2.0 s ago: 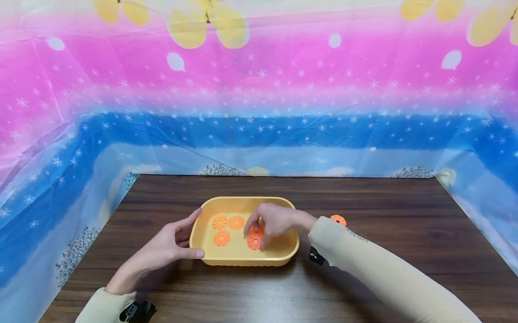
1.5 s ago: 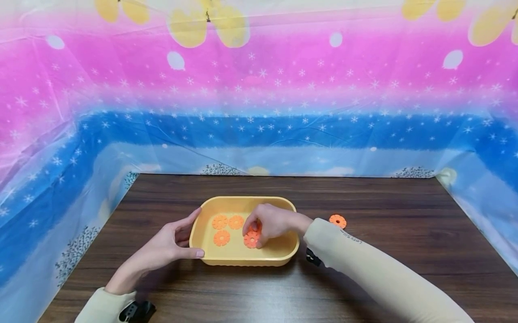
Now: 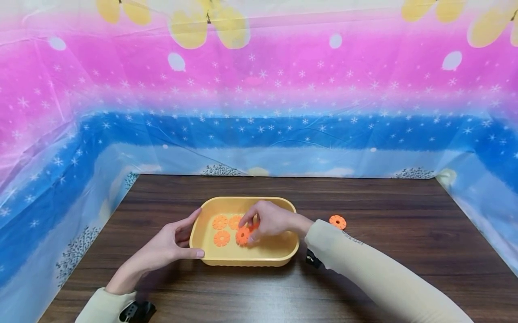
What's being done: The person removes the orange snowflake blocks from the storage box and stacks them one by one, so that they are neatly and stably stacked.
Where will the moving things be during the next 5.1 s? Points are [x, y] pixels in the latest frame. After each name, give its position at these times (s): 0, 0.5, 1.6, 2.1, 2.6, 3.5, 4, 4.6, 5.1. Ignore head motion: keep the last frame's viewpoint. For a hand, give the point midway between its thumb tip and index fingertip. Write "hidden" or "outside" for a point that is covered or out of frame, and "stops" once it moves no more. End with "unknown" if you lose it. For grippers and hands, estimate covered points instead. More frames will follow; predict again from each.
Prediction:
orange snowflake block: [244, 236] [240, 229] [272, 216] [299, 214] [327, 215] [339, 220] stops
right hand: [240, 232] [238, 227] [268, 213] [293, 212] [320, 212] [333, 217] stops

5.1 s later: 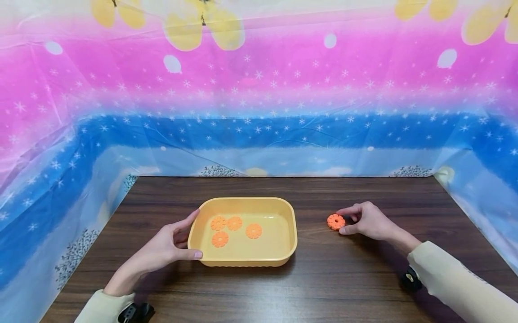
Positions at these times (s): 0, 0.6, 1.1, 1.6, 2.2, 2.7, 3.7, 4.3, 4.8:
right hand: [329, 218] [330, 219] [329, 227] [306, 225] [266, 224] [249, 227] [249, 229] [243, 234] [244, 233]

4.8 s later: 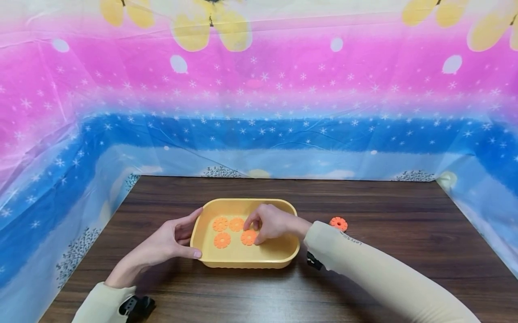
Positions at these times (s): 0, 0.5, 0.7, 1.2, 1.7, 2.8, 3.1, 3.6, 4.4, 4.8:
orange snowflake block: [249, 238] [249, 237] [249, 237] [248, 236] [252, 230] [294, 222] [309, 219] [336, 218] [340, 221] [339, 222]
right hand: [247, 234] [247, 235] [245, 235] [244, 234] [247, 228] [288, 221] [302, 218] [327, 216] [332, 218] [332, 220]

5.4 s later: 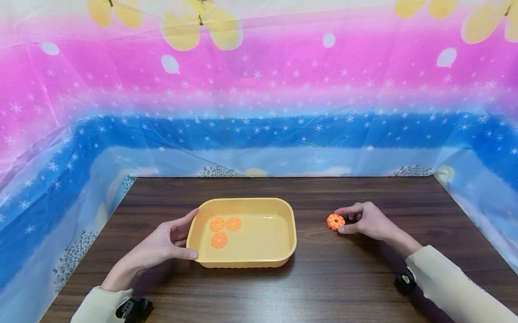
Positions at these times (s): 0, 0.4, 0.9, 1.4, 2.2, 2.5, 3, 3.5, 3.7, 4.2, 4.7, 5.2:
orange snowflake block: [219, 240] [219, 240] [219, 240] [219, 240] [219, 240] [219, 240] [219, 240] [219, 241] [219, 242] [234, 243] stops
right hand: [329, 218] [335, 220] [340, 227] [320, 224] [258, 209] [232, 221] [218, 235] [216, 238] [219, 238] [234, 237] stops

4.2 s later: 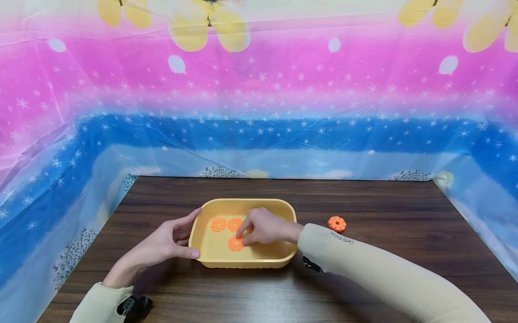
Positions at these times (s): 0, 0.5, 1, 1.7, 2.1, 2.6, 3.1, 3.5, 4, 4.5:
orange snowflake block: [236, 243] [238, 243] [239, 240] [239, 238] [239, 229] [256, 221] [285, 216] [311, 214] [335, 218] [339, 221]
right hand: [235, 237] [234, 240] [236, 238] [236, 236] [237, 227] [252, 220] [279, 214] [304, 213] [326, 216] [332, 219]

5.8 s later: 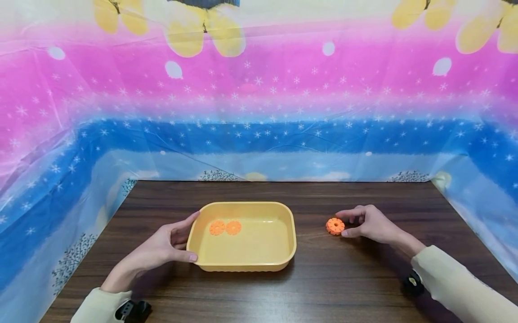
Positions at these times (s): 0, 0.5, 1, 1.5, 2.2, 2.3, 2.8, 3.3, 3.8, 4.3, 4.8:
orange snowflake block: [217, 228] [217, 228] [217, 228] [217, 228] [217, 228] [217, 228] [216, 238] [215, 239] [216, 239] [214, 235] [214, 226]
right hand: [330, 220] [319, 207] [267, 208] [227, 216] [217, 225] [217, 225] [214, 234] [215, 235] [215, 236] [214, 233] [212, 225]

